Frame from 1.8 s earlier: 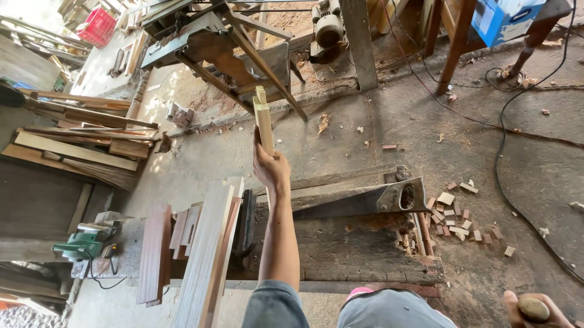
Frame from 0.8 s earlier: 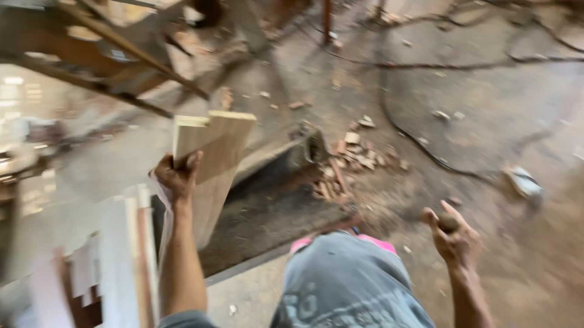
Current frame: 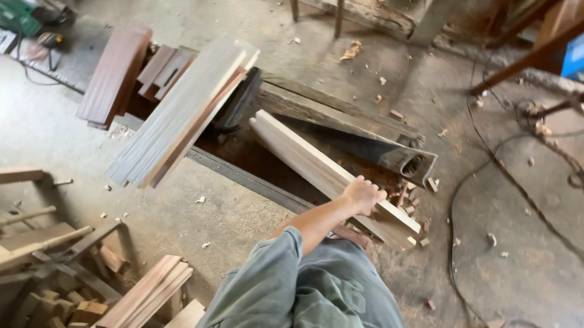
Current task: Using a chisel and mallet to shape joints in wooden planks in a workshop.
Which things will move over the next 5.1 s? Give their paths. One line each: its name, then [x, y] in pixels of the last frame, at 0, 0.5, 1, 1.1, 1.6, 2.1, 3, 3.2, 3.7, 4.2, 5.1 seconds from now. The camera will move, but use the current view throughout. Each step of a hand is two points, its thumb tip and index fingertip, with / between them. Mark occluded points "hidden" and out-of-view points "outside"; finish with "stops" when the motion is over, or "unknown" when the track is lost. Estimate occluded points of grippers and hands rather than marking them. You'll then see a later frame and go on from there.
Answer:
pale wooden plank with notched ends: [328, 175] [313, 178] [311, 164] [312, 160] [309, 159] [312, 160] stops
wide chisel with wooden handle: hidden hidden [456, 288] [458, 283] [461, 280] [459, 274] [461, 262] [454, 258] [466, 268] stops
left hand: [369, 210]/[377, 199] [357, 203]/[361, 203] [356, 198]/[362, 197] [356, 194]/[363, 192] [353, 196]/[362, 188] [349, 192]/[358, 190] [349, 194]/[360, 187] [350, 192]/[360, 188] [358, 200]/[363, 189] [354, 199]/[362, 188] [351, 198]/[361, 190]

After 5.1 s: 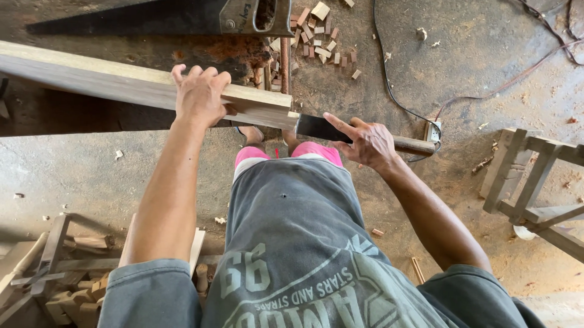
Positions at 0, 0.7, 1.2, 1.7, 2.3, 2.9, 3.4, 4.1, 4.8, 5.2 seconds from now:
pale wooden plank with notched ends: [135, 85] [135, 83] [135, 84] [135, 83] [134, 83] [137, 85] [135, 84] [136, 84] [137, 83] [142, 98]
wide chisel with wooden handle: [365, 137] [360, 134] [360, 138] [355, 129] [359, 135] [367, 131] [364, 133] [365, 134] [356, 124] [350, 181]
right hand: [332, 145]/[327, 114] [330, 143]/[329, 105] [332, 148]/[324, 115] [322, 140]/[317, 105] [327, 145]/[325, 112] [336, 140]/[333, 105] [333, 145]/[326, 112] [336, 145]/[325, 112] [333, 126]/[334, 91] [339, 154]/[333, 133]

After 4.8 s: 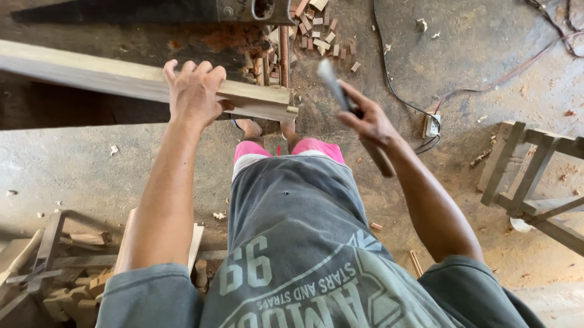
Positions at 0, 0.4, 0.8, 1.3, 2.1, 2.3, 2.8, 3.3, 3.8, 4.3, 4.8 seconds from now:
pale wooden plank with notched ends: [130, 80] [135, 96] [148, 99] [162, 101] [165, 98] [165, 90] [160, 91] [131, 100] [164, 116] [189, 117] [192, 115]
wide chisel with wooden handle: [356, 117] [350, 175] [319, 190] [314, 192] [344, 205] [345, 208] [358, 188] [335, 158] [325, 153] [317, 145] [316, 142]
left hand: [213, 96]/[219, 85] [215, 103]/[222, 93] [234, 113]/[246, 96] [243, 105]/[254, 93] [194, 88]/[153, 76] [168, 100]/[143, 115] [233, 126]/[202, 131] [182, 124]/[160, 131] [162, 115]/[155, 152] [156, 118]/[150, 146] [159, 117]/[148, 144]
right hand: [332, 119]/[332, 83] [339, 148]/[332, 126] [307, 151]/[304, 131] [312, 146]/[313, 127] [340, 187]/[359, 163] [336, 193]/[346, 178] [340, 187]/[353, 157] [324, 175]/[334, 134] [332, 164]/[319, 141] [326, 158]/[310, 138] [324, 156]/[308, 135]

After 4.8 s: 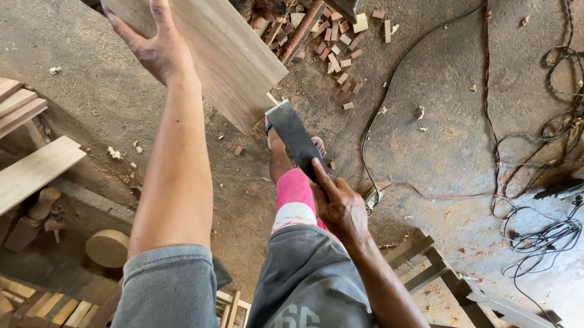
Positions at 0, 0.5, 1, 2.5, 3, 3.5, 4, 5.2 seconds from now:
pale wooden plank with notched ends: [196, 32] [196, 26] [198, 25] [192, 25] [187, 26] [188, 21] [185, 11] [187, 19]
wide chisel with wooden handle: [317, 171] [324, 165] [326, 167] [328, 165] [330, 164] [339, 155] [337, 169] [345, 163]
left hand: outside/[103, 11] [148, 4]/[104, 10] [156, 7]/[109, 10] [157, 6]/[112, 12] [161, 10]/[117, 16] [161, 4]/[114, 14] [165, 5]/[118, 14] [168, 7]/[120, 17]
right hand: [312, 188]/[315, 160] [322, 184]/[322, 156] [323, 182]/[325, 155] [326, 180]/[328, 152] [326, 178]/[328, 149] [339, 171]/[343, 144] [335, 182]/[335, 153] [343, 179]/[340, 152]

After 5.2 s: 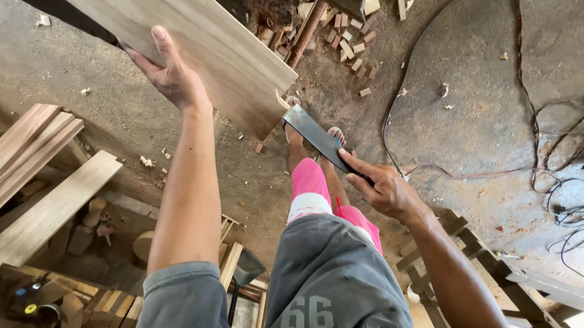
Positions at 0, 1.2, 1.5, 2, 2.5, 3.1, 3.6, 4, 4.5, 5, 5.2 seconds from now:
pale wooden plank with notched ends: [178, 38] outside outside outside outside outside outside outside outside outside outside
wide chisel with wooden handle: [349, 162] [364, 196] [397, 257] [424, 285] [380, 155] [394, 148] [400, 147] [409, 140] [421, 143] [399, 157] [432, 163]
left hand: [156, 33]/[117, 47] [166, 22]/[125, 35] [228, 85]/[188, 32] [209, 71]/outside [218, 69]/outside [221, 67]/outside [223, 67]/outside [225, 66]/outside [233, 59]/outside [232, 62]/outside [233, 40]/outside
right hand: [348, 179]/[342, 152] [357, 199]/[351, 174] [368, 256]/[384, 227] [418, 267]/[426, 270] [377, 141]/[376, 140] [398, 128]/[398, 130] [405, 124]/[402, 125] [415, 116]/[417, 118] [429, 119]/[428, 122] [396, 137]/[410, 149] [436, 134]/[442, 142]

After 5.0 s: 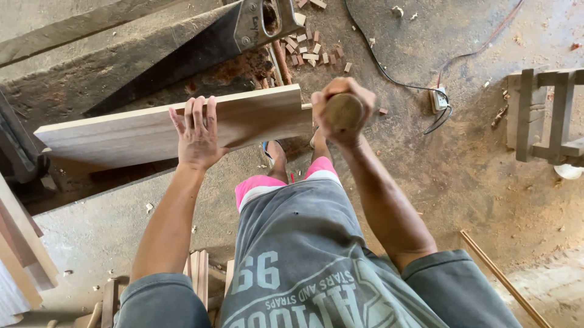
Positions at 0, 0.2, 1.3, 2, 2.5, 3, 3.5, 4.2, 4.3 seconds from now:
pale wooden plank with notched ends: [169, 128] [157, 127] [155, 126] [156, 120] [150, 128] [161, 124] stops
wide chisel with wooden handle: [339, 109] [358, 92] [326, 81] [339, 68] [336, 61] [389, 79] [389, 70] [375, 65] [387, 68]
left hand: [230, 150]/[209, 97] [220, 140]/[192, 98] [225, 127]/[204, 101] [227, 121]/[202, 97] [227, 124]/[203, 103] [225, 127]/[201, 106] stops
right hand: [323, 101]/[340, 98] [338, 76]/[348, 75] [307, 63]/[317, 62] [322, 53]/[331, 54] [320, 52]/[336, 37] [438, 53]/[420, 63] [429, 42]/[413, 53] [414, 38]/[400, 49] [429, 38]/[416, 49]

